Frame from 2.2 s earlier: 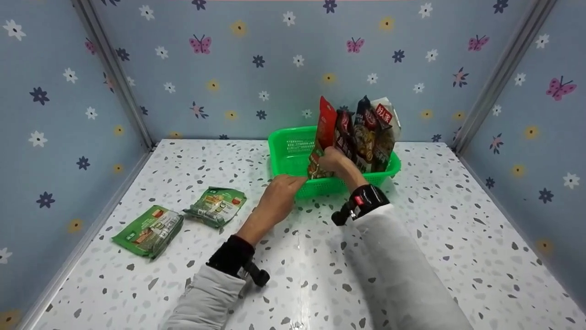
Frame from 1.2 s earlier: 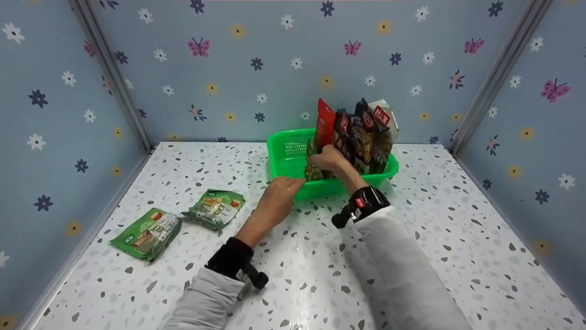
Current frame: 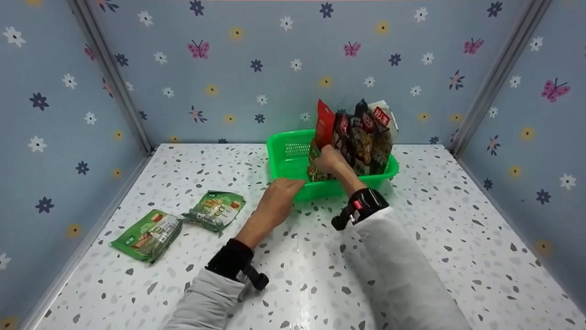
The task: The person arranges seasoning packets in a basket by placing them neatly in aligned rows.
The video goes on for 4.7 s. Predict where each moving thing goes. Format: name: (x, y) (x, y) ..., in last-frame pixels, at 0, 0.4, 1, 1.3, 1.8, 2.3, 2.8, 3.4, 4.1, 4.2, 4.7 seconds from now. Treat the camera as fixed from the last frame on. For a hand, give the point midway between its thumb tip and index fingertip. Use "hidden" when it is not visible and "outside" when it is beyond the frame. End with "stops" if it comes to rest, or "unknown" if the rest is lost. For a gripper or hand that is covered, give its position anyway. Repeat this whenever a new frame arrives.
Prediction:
left hand: (291, 183) (291, 182) (291, 183) (291, 183) (292, 183) (291, 182) (292, 183) (291, 183) (295, 182) (295, 180) (256, 172)
right hand: (314, 157) (311, 161) (313, 158) (314, 158) (308, 153) (301, 157) (305, 149) (315, 174) (317, 180) stops

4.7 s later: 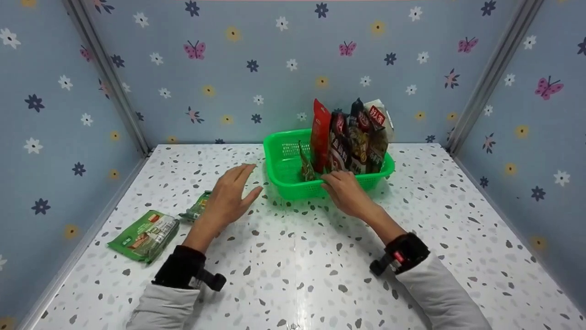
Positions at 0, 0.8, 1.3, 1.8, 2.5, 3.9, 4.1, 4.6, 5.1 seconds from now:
green and yellow soup seasoning packet: (199, 208) (220, 210) (219, 212) (223, 210) (230, 187) (325, 176) (326, 175) (327, 172) (317, 163)
left hand: (252, 172) (202, 189) (203, 207) (203, 194) (213, 176) (302, 165) (306, 167) (316, 178) (304, 167)
right hand: (314, 179) (314, 179) (314, 179) (314, 179) (314, 179) (325, 160) (327, 160) (333, 158) (335, 147)

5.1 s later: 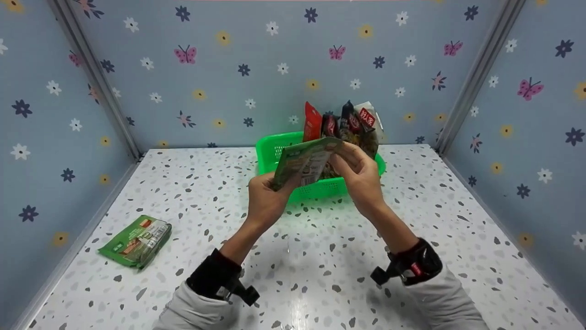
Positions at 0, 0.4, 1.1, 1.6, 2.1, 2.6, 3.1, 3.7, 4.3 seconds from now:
green and yellow soup seasoning packet: (306, 162) (298, 154) (311, 167) (313, 168) (313, 167) (315, 165) (334, 151) (332, 150) (287, 146)
left hand: (296, 169) (281, 158) (295, 170) (299, 173) (300, 174) (301, 173) (288, 175) (277, 184) (276, 184)
right hand: (326, 148) (309, 159) (305, 164) (310, 166) (309, 167) (312, 163) (333, 151) (330, 148) (282, 143)

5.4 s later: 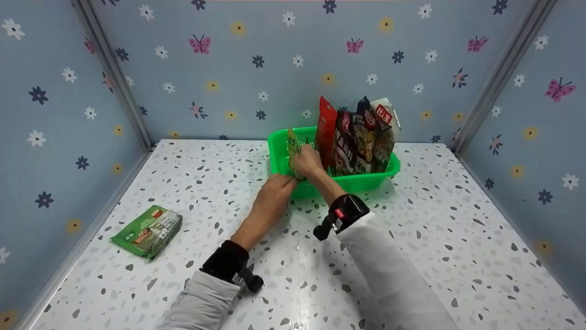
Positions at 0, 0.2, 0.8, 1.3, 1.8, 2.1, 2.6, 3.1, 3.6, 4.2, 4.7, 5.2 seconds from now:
green and yellow soup seasoning packet: (294, 152) (298, 154) (302, 159) stops
right hand: (290, 152) (294, 154) (301, 161) (302, 161) (301, 164) (298, 162) (288, 160) (296, 162) stops

